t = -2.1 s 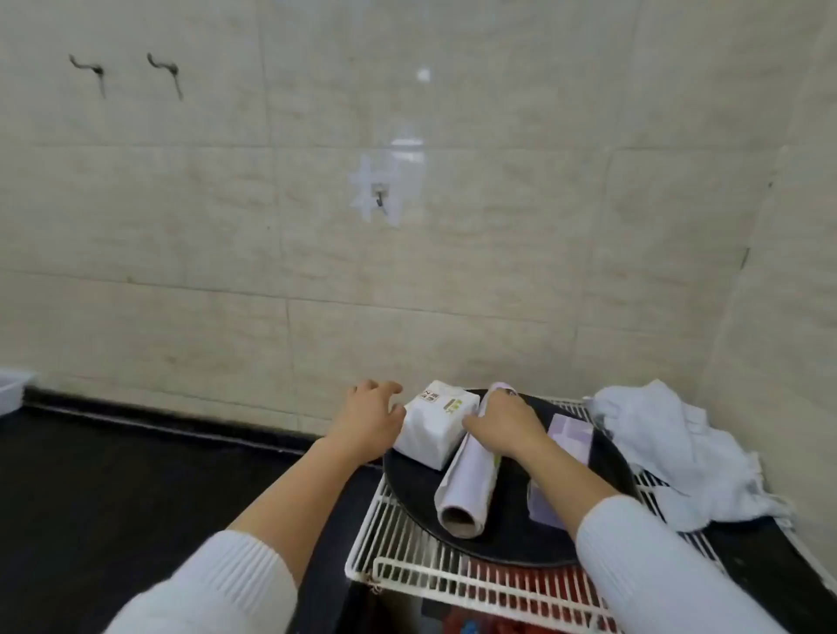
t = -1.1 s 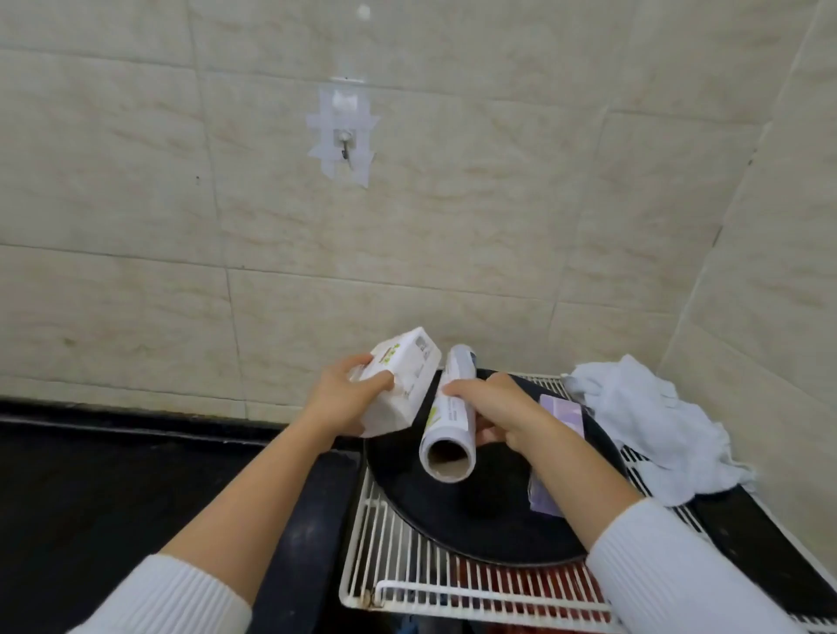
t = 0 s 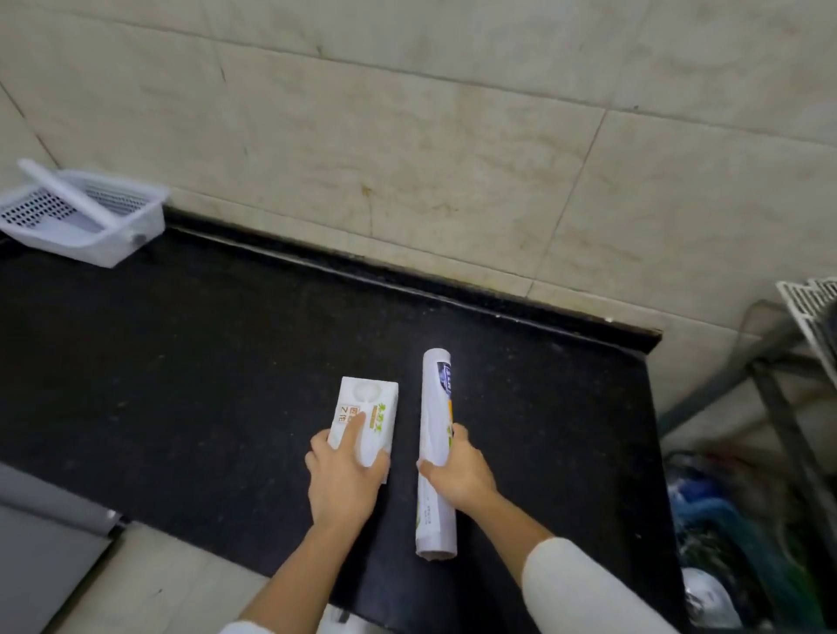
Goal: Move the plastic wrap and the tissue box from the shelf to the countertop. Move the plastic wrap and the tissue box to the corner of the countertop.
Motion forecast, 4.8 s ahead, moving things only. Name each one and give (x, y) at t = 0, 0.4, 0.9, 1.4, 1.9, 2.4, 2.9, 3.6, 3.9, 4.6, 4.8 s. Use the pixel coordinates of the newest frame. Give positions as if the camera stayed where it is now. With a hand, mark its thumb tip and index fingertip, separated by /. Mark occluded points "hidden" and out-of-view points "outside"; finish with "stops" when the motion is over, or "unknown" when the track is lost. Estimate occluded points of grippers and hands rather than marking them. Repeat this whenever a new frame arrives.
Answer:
sealed white tissue pack: (365, 425) (365, 421) (364, 424) (364, 424) (364, 424) (364, 424) (364, 424) (365, 426) (349, 419) outside outside
thick plastic wrap roll: (437, 452) (431, 458) (435, 435) (435, 435) (435, 435) (435, 435) (435, 435) (433, 457) (420, 448) (54, 394) outside
printed paper sleeve of the plastic wrap: (437, 452) (431, 458) (435, 435) (435, 435) (435, 435) (435, 435) (435, 435) (433, 457) (420, 448) (54, 394) outside
purple cardboard box: outside outside outside outside outside (618, 382) (505, 472) (512, 478) stops
left hand: (384, 448)/(354, 410) (384, 424)/(370, 402) (695, 336)/(667, 311) outside outside (539, 392)/(521, 365) (319, 498)/(297, 463) (394, 450)/(353, 399) (363, 437)/(328, 383) outside outside
right hand: (421, 459)/(450, 432) (423, 444)/(460, 426) (752, 358)/(768, 337) outside outside (614, 382)/(641, 348) (480, 488)/(518, 451) (408, 460)/(447, 439) (402, 438)/(432, 435) (46, 390)/(93, 384) outside/(34, 368)

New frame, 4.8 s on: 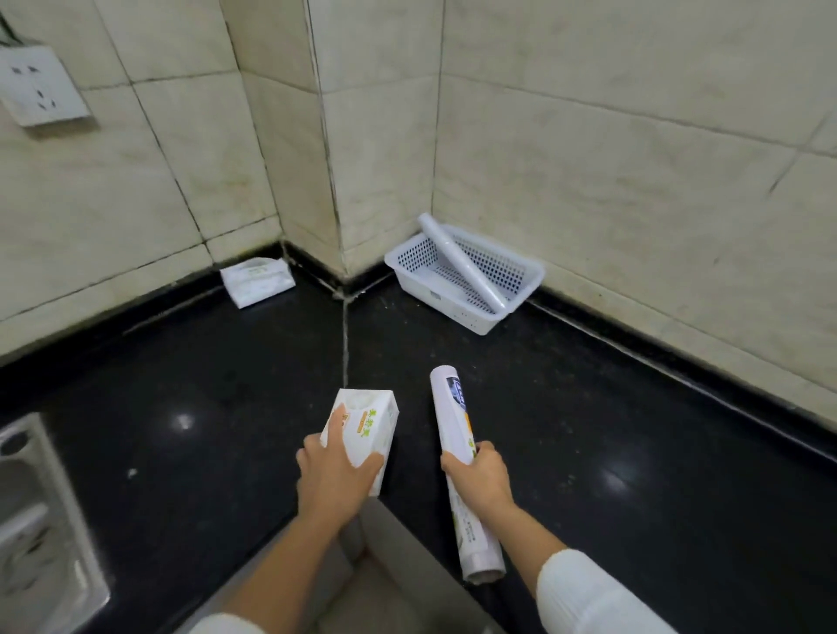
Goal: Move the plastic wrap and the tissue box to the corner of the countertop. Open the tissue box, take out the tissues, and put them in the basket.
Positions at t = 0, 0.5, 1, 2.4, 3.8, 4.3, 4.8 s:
sealed white tissue pack: (362, 434) (331, 342) (307, 308) hidden hidden (285, 297) (285, 297)
thick plastic wrap roll: (466, 471) (407, 361) (395, 352) (393, 360) stops
printed paper sleeve of the plastic wrap: (466, 471) (407, 361) (395, 352) (393, 360) stops
purple cardboard box: outside outside outside outside outside (619, 568) (418, 356)
left hand: (376, 451)/(335, 403) (338, 352)/(306, 319) (306, 329)/(291, 294) (634, 552)/(631, 505) outside (564, 592)/(545, 527) (388, 378)/(410, 314)
right hand: (443, 457)/(465, 452) (390, 355)/(416, 354) (377, 355)/(405, 349) (697, 615)/(741, 621) outside outside/(668, 609) (420, 386)/(444, 358)

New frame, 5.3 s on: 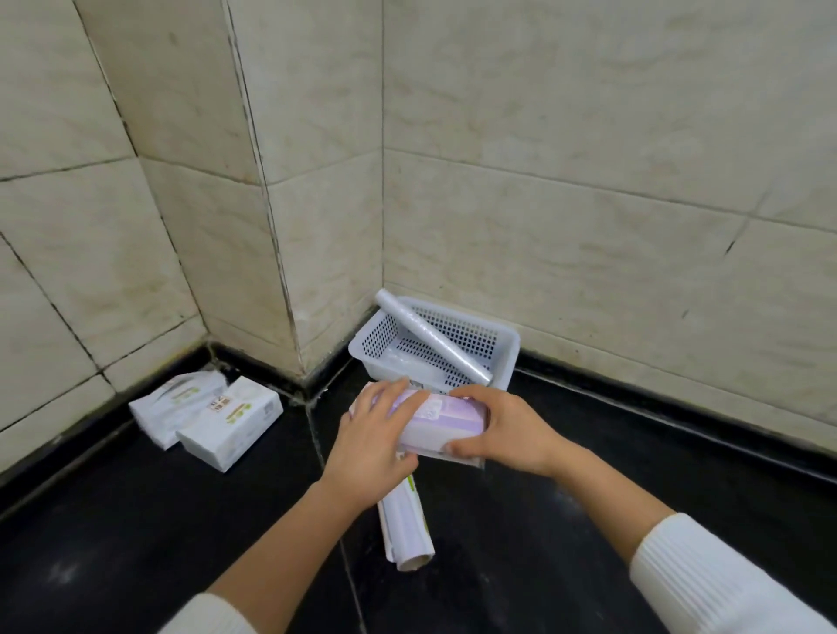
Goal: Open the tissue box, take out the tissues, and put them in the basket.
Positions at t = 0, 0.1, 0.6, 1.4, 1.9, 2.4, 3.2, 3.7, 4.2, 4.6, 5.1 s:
purple cardboard box: (429, 422) (431, 409) (422, 395) (421, 392) (423, 387) (421, 389) (427, 401) (404, 391) stops
bunch of clear zip bags: hidden hidden hidden (458, 380) (450, 370) (453, 368) (475, 392) (482, 380) (507, 337) (481, 321) (473, 377)
left hand: (415, 452)/(421, 389) (414, 439)/(417, 380) (406, 432)/(407, 379) (407, 433)/(411, 383) (411, 428)/(412, 384) (412, 428)/(412, 381) (413, 437)/(426, 387) (392, 423)/(396, 377) (390, 427)/(387, 383) stops
right hand: (446, 447)/(447, 399) (456, 430)/(459, 376) (460, 389)/(456, 363) (481, 363)/(473, 349) (479, 370)/(472, 392) (467, 367)/(462, 369) (458, 405)/(450, 401) (476, 386)/(487, 393) (512, 330)/(508, 337) (517, 306)/(486, 287) (480, 387)/(450, 359)

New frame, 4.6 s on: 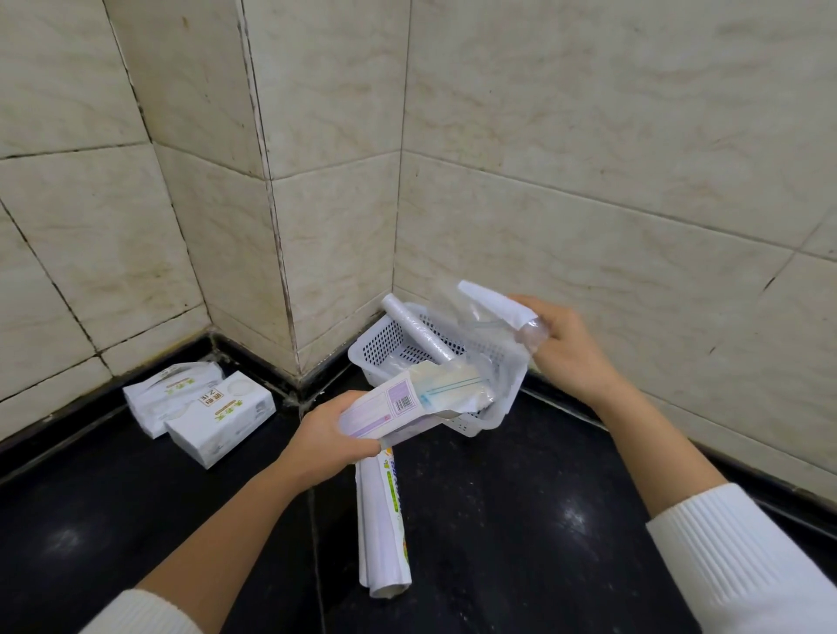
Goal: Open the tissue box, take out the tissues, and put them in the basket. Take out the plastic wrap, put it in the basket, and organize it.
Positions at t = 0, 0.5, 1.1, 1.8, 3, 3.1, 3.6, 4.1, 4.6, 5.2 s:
thick plastic wrap roll: (381, 499) (381, 499) (381, 499) (381, 499) (381, 499) (381, 499) (381, 499) (381, 499) (381, 499) (396, 487)
purple cardboard box: (386, 410) (385, 414) (444, 425) (455, 406) (416, 396) (428, 409) (478, 460) (510, 489) (495, 491) (495, 491)
bunch of clear zip bags: (481, 342) (464, 404) (488, 421) (482, 411) (497, 345) (469, 359) (448, 391) (436, 387) (431, 373) (431, 373)
left hand: (379, 447)/(384, 401) (377, 450)/(379, 401) (416, 459)/(427, 411) (420, 440)/(423, 393) (389, 440)/(394, 391) (399, 449)/(407, 401) (459, 498)/(475, 463) (489, 534)/(503, 507) (352, 456)/(338, 443) (365, 483)/(370, 490)
right hand: (521, 330)/(490, 306) (467, 418)/(444, 380) (481, 426)/(480, 422) (461, 403)/(467, 395) (492, 358)/(498, 359) (470, 368)/(478, 366) (444, 390)/(447, 372) (445, 400)/(439, 396) (429, 378)/(421, 378) (388, 460)/(396, 448)

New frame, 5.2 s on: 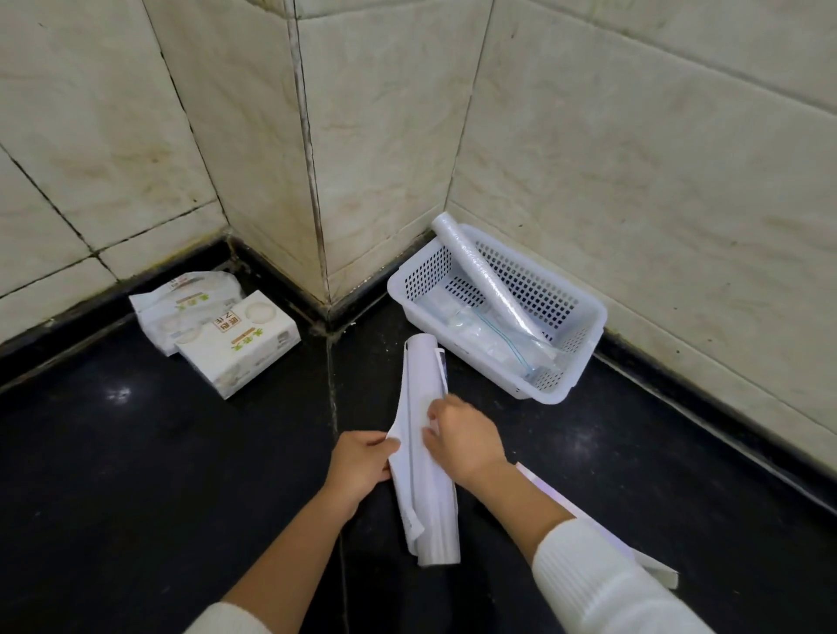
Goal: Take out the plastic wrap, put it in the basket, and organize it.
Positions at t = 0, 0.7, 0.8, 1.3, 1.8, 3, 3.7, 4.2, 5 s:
sealed white tissue pack: (239, 342) (239, 342) (239, 342) (239, 342) (239, 342) (239, 317) (227, 296) stops
thick plastic wrap roll: (429, 447) (483, 332) (496, 269) (478, 282) (467, 300) (441, 303) (441, 303) (459, 306) (523, 181)
printed paper sleeve of the plastic wrap: (405, 455) (375, 453) (398, 420) stops
opened, crumpled white tissue pack: (183, 307) (183, 307) (183, 307) (183, 307) (183, 307) (197, 250) (197, 265) stops
left hand: (396, 443)/(402, 449) (387, 373)/(372, 356) (412, 340)/(391, 307) (453, 323)/(419, 285) (405, 307)/(389, 268) (138, 262)/(139, 254) (174, 292)/(131, 252) (422, 311)/(412, 278) (487, 284)/(494, 248)
right hand: (425, 422)/(434, 408) (480, 346)/(475, 319) (490, 284)/(491, 257) (478, 299)/(483, 269) (441, 276)/(451, 243) (250, 309)/(237, 280) (269, 314)/(268, 313) (457, 312)/(472, 293) (512, 201)/(528, 182)

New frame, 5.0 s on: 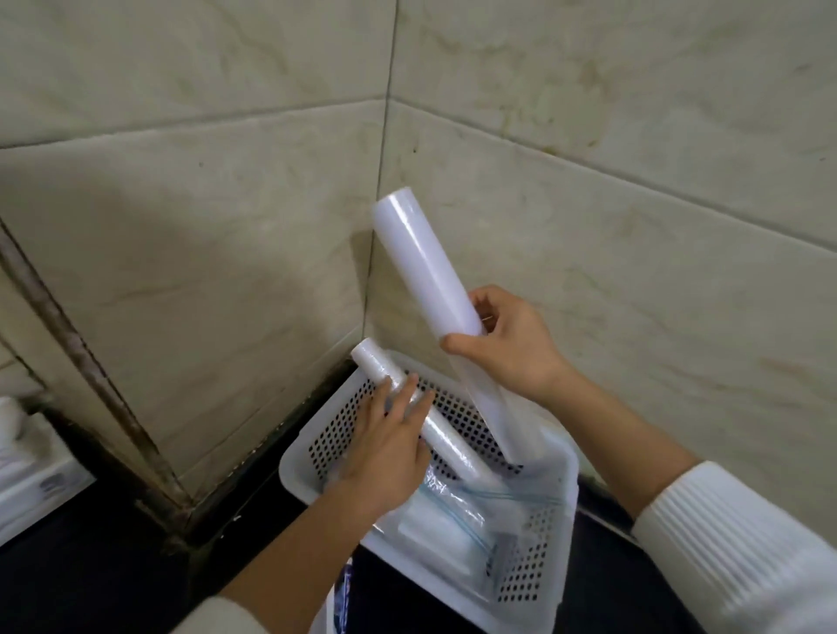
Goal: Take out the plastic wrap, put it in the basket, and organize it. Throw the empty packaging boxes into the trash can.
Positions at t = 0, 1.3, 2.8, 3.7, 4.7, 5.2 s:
thick plastic wrap roll: (451, 320) (441, 408) stops
bunch of clear zip bags: (460, 512) (453, 528) (512, 461) (413, 521) (411, 522) (403, 516)
left hand: (424, 436)/(428, 384) (414, 510)/(421, 470) (387, 529)/(414, 483) (350, 472)/(364, 475) (338, 465)/(348, 475) (350, 471)/(357, 473)
right hand: (441, 341)/(458, 314) (496, 515)/(484, 524) (518, 468)/(523, 457) (379, 495)/(386, 479) (370, 503)/(376, 478) (393, 490)/(401, 454)

